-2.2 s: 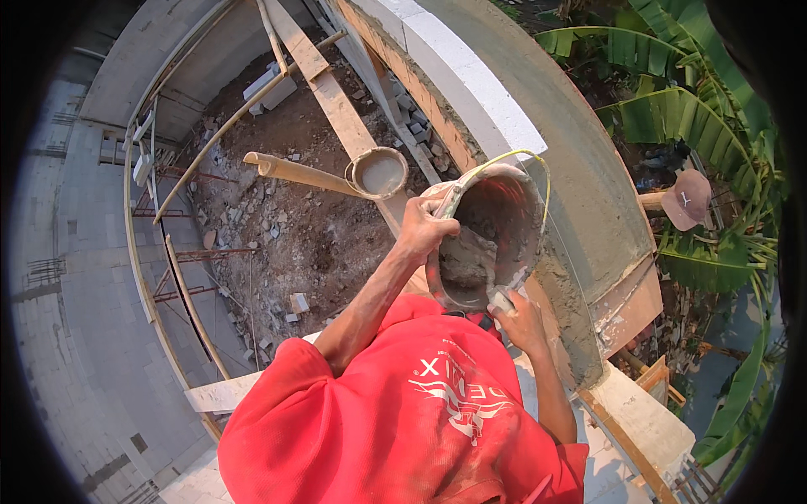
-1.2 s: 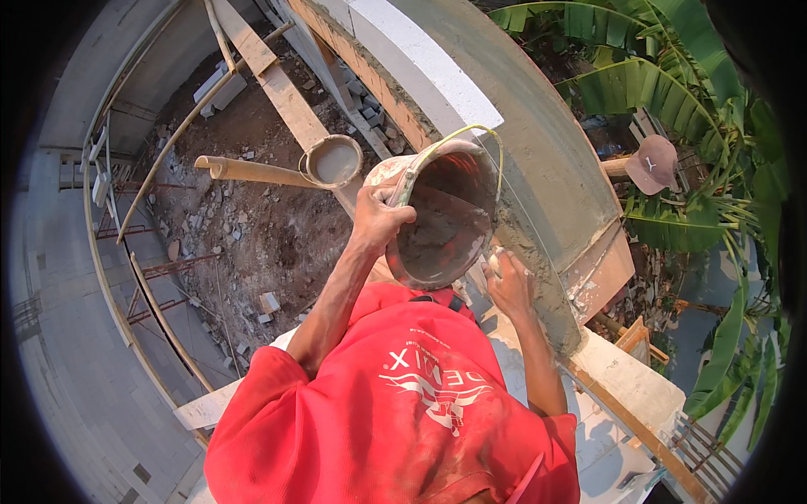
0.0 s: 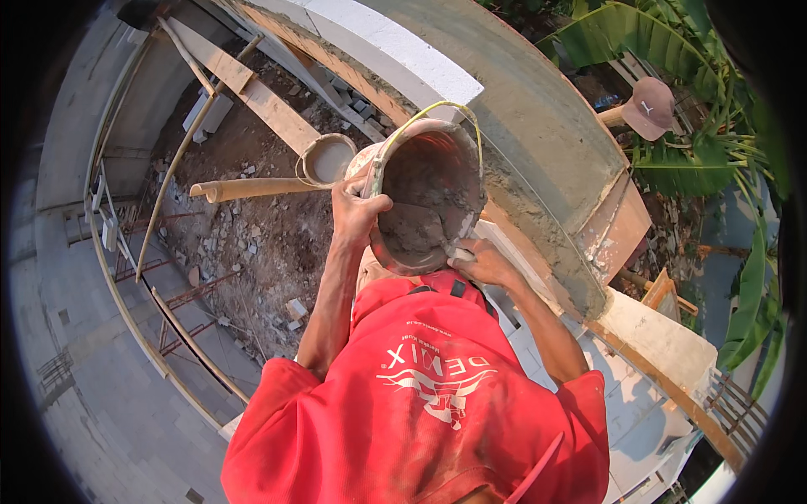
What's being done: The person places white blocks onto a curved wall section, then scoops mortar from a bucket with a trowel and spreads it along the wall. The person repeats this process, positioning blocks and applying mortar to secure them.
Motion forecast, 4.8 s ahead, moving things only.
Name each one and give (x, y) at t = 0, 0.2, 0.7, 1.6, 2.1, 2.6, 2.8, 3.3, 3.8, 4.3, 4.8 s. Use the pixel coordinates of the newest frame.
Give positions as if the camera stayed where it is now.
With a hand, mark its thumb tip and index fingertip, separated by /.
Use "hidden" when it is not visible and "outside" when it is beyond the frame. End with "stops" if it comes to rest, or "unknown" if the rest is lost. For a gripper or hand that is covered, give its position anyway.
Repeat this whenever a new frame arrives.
mortar bucket with yellow handle: (422, 197) (414, 195) (418, 190) (414, 190) (423, 191) (419, 191) (419, 194) (413, 191) (405, 204) (361, 208) (350, 218)
trowel with wooden handle: (441, 242) (434, 249) (460, 221) (472, 214) (455, 213) (427, 245) (431, 232) (425, 234) (427, 249) (510, 183) (499, 166)
left hand: (384, 206)/(378, 204) (376, 207)/(372, 202) (389, 198)/(378, 196) (384, 200)/(372, 202) (378, 198)/(373, 199) (382, 200)/(370, 204) (381, 204)/(373, 206) (382, 198)/(374, 199) (362, 218)/(360, 196) (321, 229)/(317, 211) (311, 239)/(305, 221)
right hand: (453, 263)/(455, 246) (450, 270)/(453, 251) (470, 234)/(476, 216) (473, 237)/(480, 219) (464, 256)/(473, 234) (436, 247)/(448, 269) (440, 246)/(457, 251) (441, 254)/(447, 240) (453, 260)/(453, 271) (507, 196)/(505, 198) (493, 180)/(504, 167)

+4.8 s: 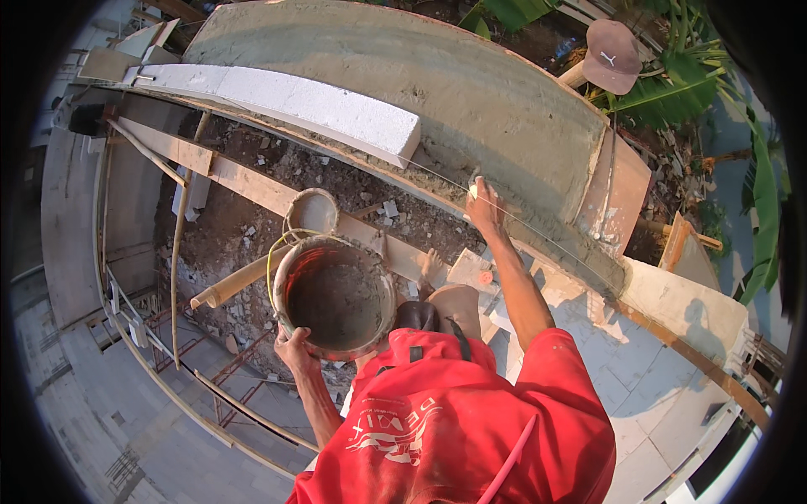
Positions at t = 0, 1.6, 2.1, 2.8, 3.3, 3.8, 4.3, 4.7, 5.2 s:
mortar bucket with yellow handle: (334, 296) (375, 281) (362, 276) (350, 287) (360, 277) (393, 272) (385, 266) (354, 280) (363, 279)
trowel with wooden handle: (472, 179) (403, 320) (473, 264) (516, 192) (495, 255) (404, 302) (467, 288) (542, 221) (550, 270)
left hand: (305, 329)/(294, 313) (337, 305)/(333, 282) (328, 305)/(319, 283) (316, 319)/(307, 299) (328, 301)/(323, 286) (356, 295)/(350, 292) (345, 295)/(339, 270) (319, 304)/(310, 283) (325, 307)/(317, 287)
right hand: (470, 196)/(477, 179) (421, 330)/(424, 330) (498, 278)/(492, 280) (518, 216)/(523, 201) (500, 280)/(506, 267) (428, 308)/(425, 299) (498, 308)/(489, 307) (552, 247)/(555, 235) (548, 286)/(556, 277)

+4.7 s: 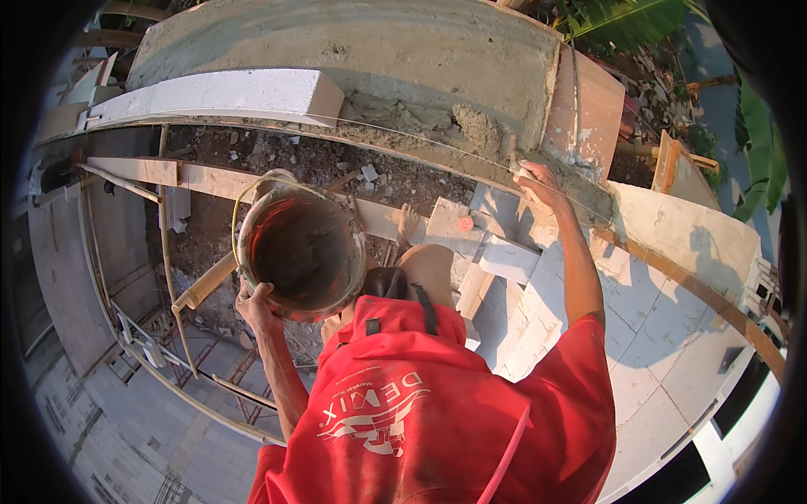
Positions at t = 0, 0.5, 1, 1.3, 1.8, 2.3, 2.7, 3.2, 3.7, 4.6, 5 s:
mortar bucket with yellow handle: (300, 252) (306, 250) (321, 235) (346, 235) (340, 229) (307, 242) (316, 231) (337, 238) (314, 234) (287, 260) (277, 252)
trowel with wooden handle: (499, 151) (521, 205) (370, 234) (354, 265) (434, 253) (542, 182) (459, 232) (368, 252) (372, 254) (394, 176) (458, 184)
left hand: (268, 284)/(258, 265) (273, 285)/(263, 267) (299, 265)/(290, 273) (312, 274)/(301, 273) (293, 257)/(287, 235) (267, 270)/(259, 249) (278, 262)/(266, 238) (302, 265)/(288, 273) (278, 269)/(267, 249) (254, 288)/(245, 279) (249, 284)/(239, 270)
right hand: (516, 178)/(519, 165) (521, 223)/(528, 212) (400, 250)/(394, 236) (375, 283)/(375, 274) (468, 275)/(457, 272) (550, 210)/(558, 193) (465, 257)/(465, 238) (395, 259)/(398, 253) (412, 276)/(411, 272) (404, 171)/(389, 183) (453, 199)/(459, 207)

